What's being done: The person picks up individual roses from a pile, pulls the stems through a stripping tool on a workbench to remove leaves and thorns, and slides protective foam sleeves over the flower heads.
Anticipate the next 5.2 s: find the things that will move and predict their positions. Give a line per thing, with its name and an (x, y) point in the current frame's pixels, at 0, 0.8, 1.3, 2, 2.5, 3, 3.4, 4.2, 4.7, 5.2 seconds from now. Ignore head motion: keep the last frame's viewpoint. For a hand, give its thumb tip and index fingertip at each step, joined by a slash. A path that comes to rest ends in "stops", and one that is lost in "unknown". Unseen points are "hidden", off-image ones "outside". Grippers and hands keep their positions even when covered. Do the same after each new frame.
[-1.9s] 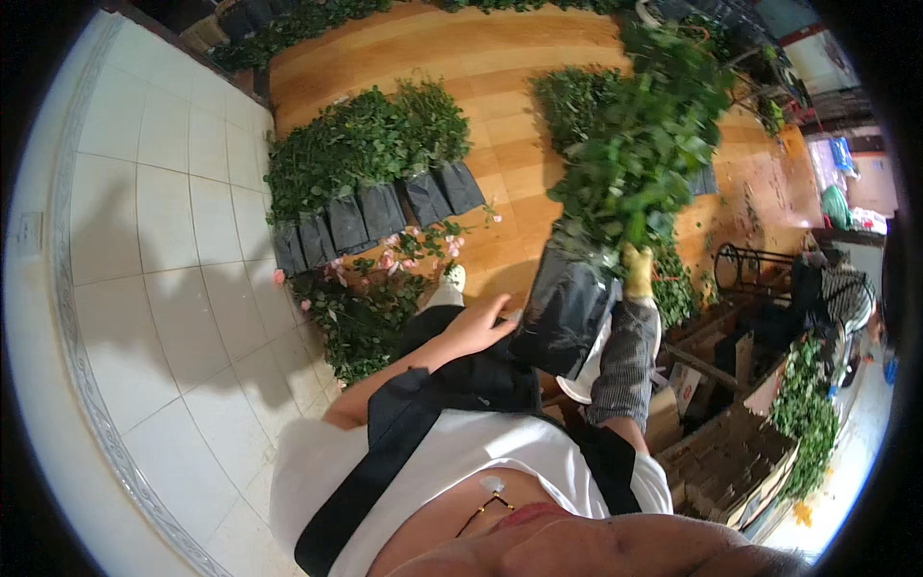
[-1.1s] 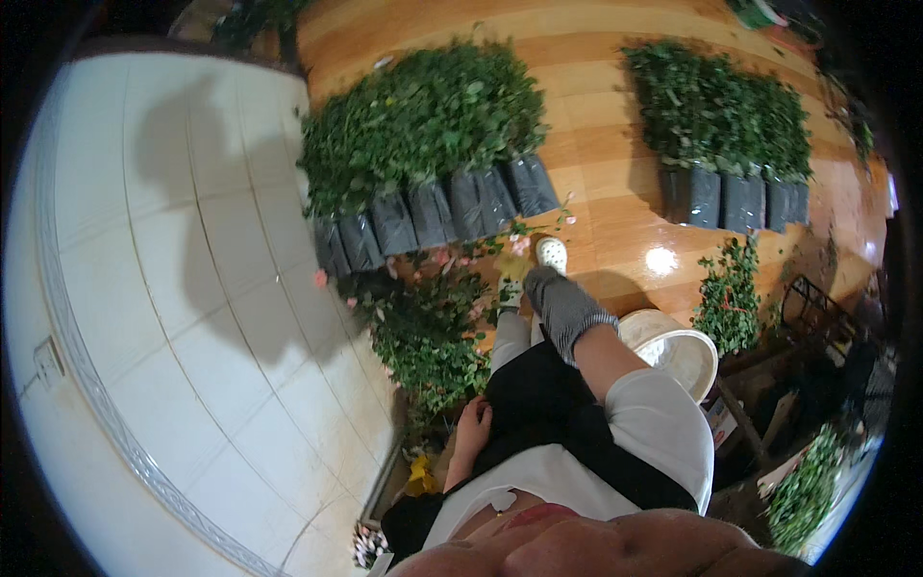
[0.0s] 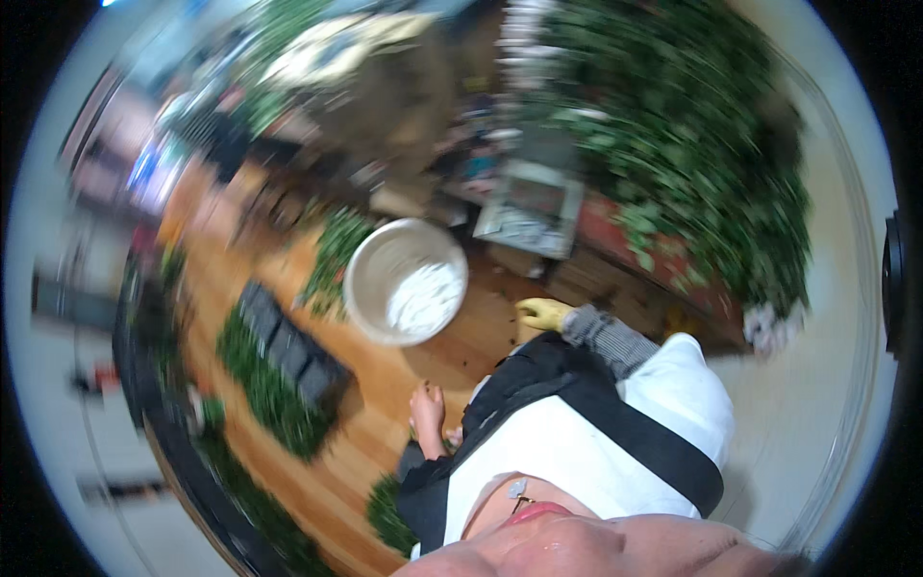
single rose with white foam sleeve: hidden (641, 139) (641, 139) (707, 129) (692, 97) (608, 119) hidden hidden hidden hidden
bunch of roses with foam sleeves: hidden hidden hidden hidden hidden hidden (614, 140) (622, 144) (622, 84) (616, 115)
left hand: (438, 388)/(427, 381) (559, 199)/(562, 189) (526, 194)/(528, 181) (493, 116)/(492, 103) (515, 119)/(511, 111) (501, 135)/(508, 124) (518, 95)/(518, 91) (525, 78)/(523, 78) (504, 120)/(507, 115) (532, 89)/(533, 87)
right hand: (524, 322)/(519, 304) (768, 231)/(778, 224) (646, 136)/(646, 121) (713, 140)/(717, 132) (700, 99)/(698, 95) (619, 131)/(630, 122) (637, 148)/(632, 136) (643, 180)/(641, 163) (637, 80)/(645, 68) (652, 128)/(657, 108)

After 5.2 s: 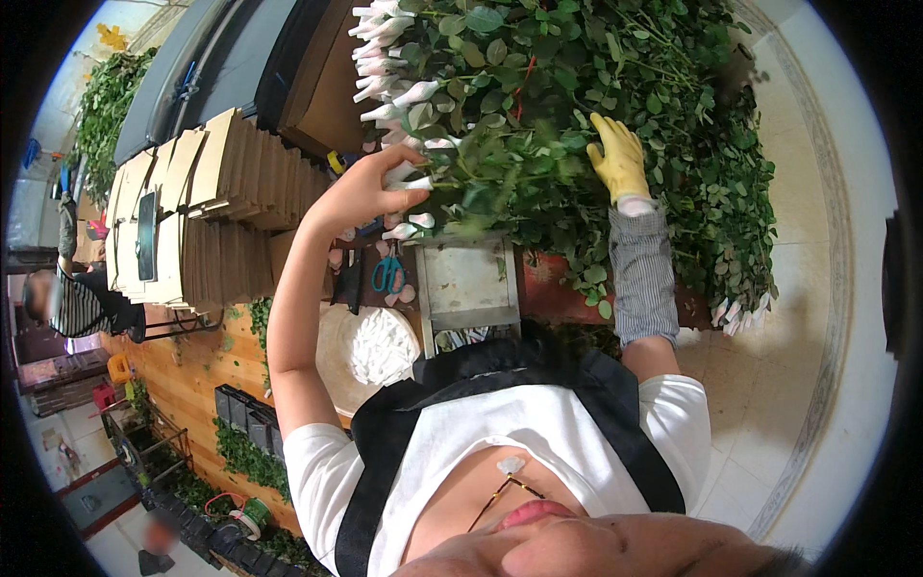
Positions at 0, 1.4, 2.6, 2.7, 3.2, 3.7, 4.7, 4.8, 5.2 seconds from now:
bunch of roses with foam sleeves: (548, 166) (530, 257) (550, 199) (549, 206) (538, 209) (543, 116) (541, 160) (543, 162) (524, 160)
left hand: (423, 193)/(419, 168) (498, 297)/(497, 234) (406, 221)/(409, 212) (416, 231)/(420, 223) (444, 269)/(451, 263) (446, 277)/(451, 274) (464, 286)/(467, 280) (463, 288)/(467, 282) (454, 296)/(455, 289)
right hand: (589, 146)/(592, 114) (551, 214)/(551, 161) (565, 190)/(562, 179) (563, 203)/(561, 191) (560, 204)/(547, 177) (576, 153)/(576, 128) (559, 175)/(563, 175) (563, 176)/(565, 173) (559, 157)/(562, 130)

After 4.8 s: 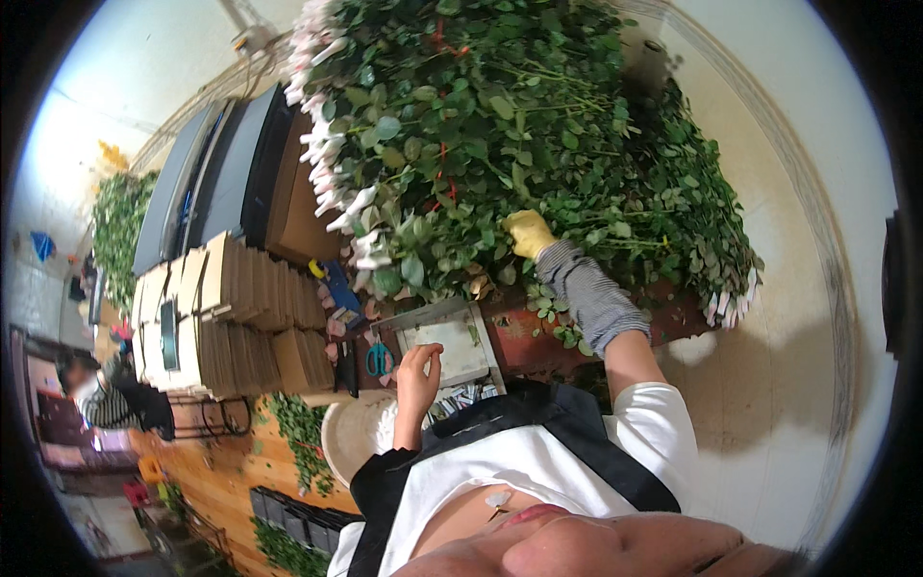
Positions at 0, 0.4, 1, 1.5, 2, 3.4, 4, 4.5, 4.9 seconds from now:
clear plastic sheet: hidden hidden hidden (173, 209) (187, 179) (188, 174) (143, 189) (334, 151) (407, 255)
black corrugated wrapping sheet: hidden hidden hidden (196, 204) (196, 204) (196, 204) (196, 204) (196, 204) (396, 262)
left hand: (436, 357)/(438, 351) (429, 364)/(429, 358) (379, 390)/(376, 383) (147, 263)/(140, 248) (153, 250)/(158, 247) (168, 231)/(164, 228) (153, 192)/(139, 187) (255, 241)/(291, 198) (235, 199)/(234, 196)
right hand: (518, 238)/(519, 234) (510, 221)/(506, 197) (527, 226)/(524, 200) (453, 347)/(452, 324) (456, 348)/(452, 330) (455, 346)/(451, 330) (446, 317)/(444, 292) (405, 149)/(394, 105) (524, 381)/(491, 375)

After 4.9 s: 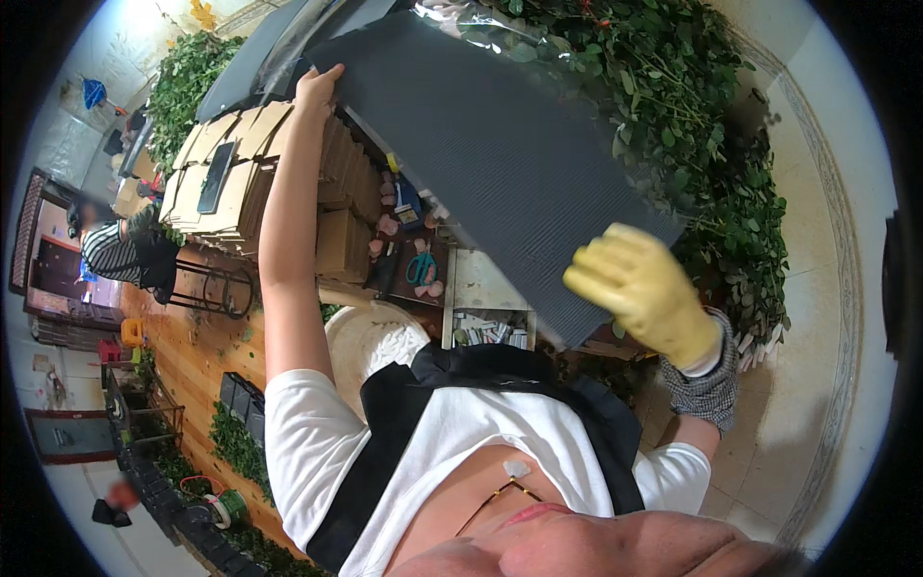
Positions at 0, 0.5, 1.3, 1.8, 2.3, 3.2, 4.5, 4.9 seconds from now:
clear plastic sheet: (512, 166) (520, 249) (532, 299) (546, 273) stops
black corrugated wrapping sheet: (490, 173) (503, 240) (502, 279) (506, 263) (491, 274) stops
small brown cardboard piece: (332, 241) (332, 241) (332, 241) (332, 241) (332, 241) (481, 286) (468, 290) (472, 286)
left hand: (348, 64)/(345, 62) (489, 236)/(497, 193) (500, 313)/(496, 276) (494, 310)/(498, 266) (369, 248)/(355, 239) (473, 280)/(471, 285) (474, 327)/(473, 295) (479, 319)/(479, 293)
right hand: (605, 303)/(580, 286) (577, 247)/(569, 228) (475, 244)/(471, 225) (506, 332)/(501, 309) (515, 308)/(502, 263) (514, 299)/(503, 269) (547, 231)/(544, 202) (589, 184)/(588, 179)

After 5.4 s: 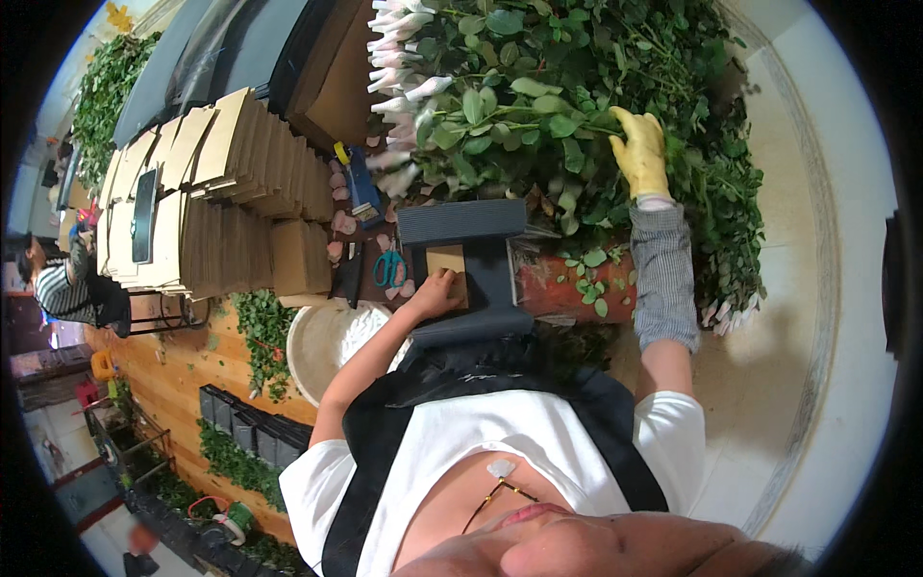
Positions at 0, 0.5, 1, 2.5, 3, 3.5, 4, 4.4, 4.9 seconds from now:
small brown cardboard piece: (447, 271) hidden hidden hidden (450, 288) (454, 284) (426, 289) (437, 284) (453, 279)
bunch of roses with foam sleeves: (562, 130) (566, 267) (572, 274) (597, 226) (709, 303) (766, 292) (721, 226) (719, 211) (719, 211)
small bunch of roses with foam sleeves: hidden hidden hidden hidden hidden hidden hidden (550, 195) (522, 157)
left hand: (459, 298)/(454, 278) (413, 249)/(454, 258) (425, 264)/(465, 264) (494, 299)/(497, 279) (538, 405)/(574, 374) (467, 278)/(460, 280) (447, 291)/(442, 286) (451, 295)/(449, 287) (471, 290)/(468, 283)
right hand: (613, 136)/(612, 106) (631, 233)/(636, 228) (661, 237)/(657, 220) (620, 272)/(648, 249) (675, 333)/(689, 314) (762, 312)/(770, 311) (727, 257)/(734, 247) (642, 177)/(652, 150) (568, 174)/(561, 154)

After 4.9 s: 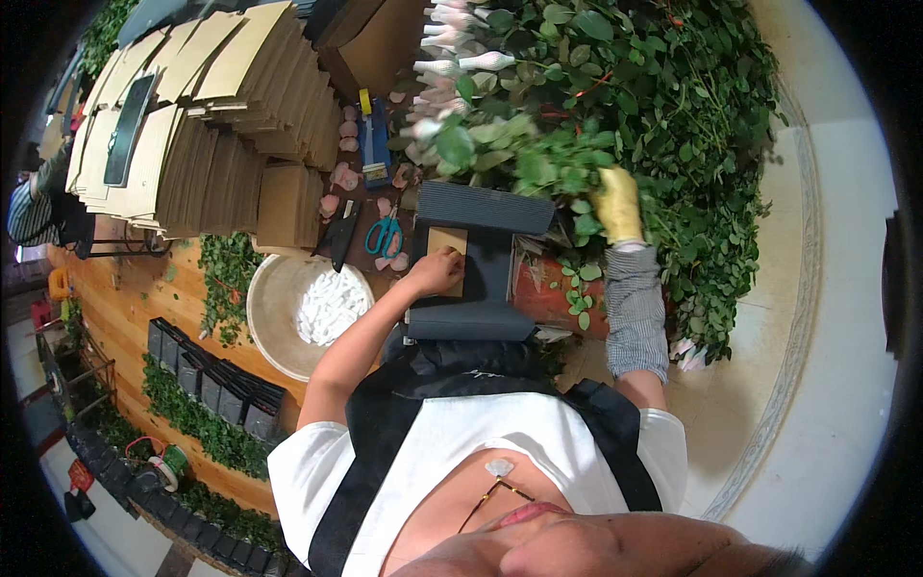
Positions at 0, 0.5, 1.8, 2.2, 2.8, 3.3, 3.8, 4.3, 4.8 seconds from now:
small bunch of roses with foam sleeves: (555, 159) (613, 166) (585, 242) (608, 258) (620, 278) (710, 385) (631, 357) (636, 360) (693, 334)
single rose with white foam sleeve: hidden hidden hidden hidden (605, 348) (643, 351) stops
single rose with white foam sleeve: hidden hidden hidden hidden (571, 205) (571, 205) (578, 208) (631, 213) (670, 345)
left hand: (461, 275)/(459, 267) (473, 258)/(478, 244) (522, 244)/(509, 189) (502, 227)/(499, 199) (508, 312)/(513, 273) (476, 279)/(475, 226) (494, 203)/(484, 175) (555, 225)/(555, 199) (536, 344)/(537, 326)
right hand: (592, 188)/(592, 167) (653, 202)/(654, 182) (581, 240)/(610, 188) (613, 239)/(629, 204) (619, 242)/(639, 209) (735, 399)/(762, 393) (642, 323)/(671, 296) (651, 311)/(682, 286) (653, 329)/(672, 307)

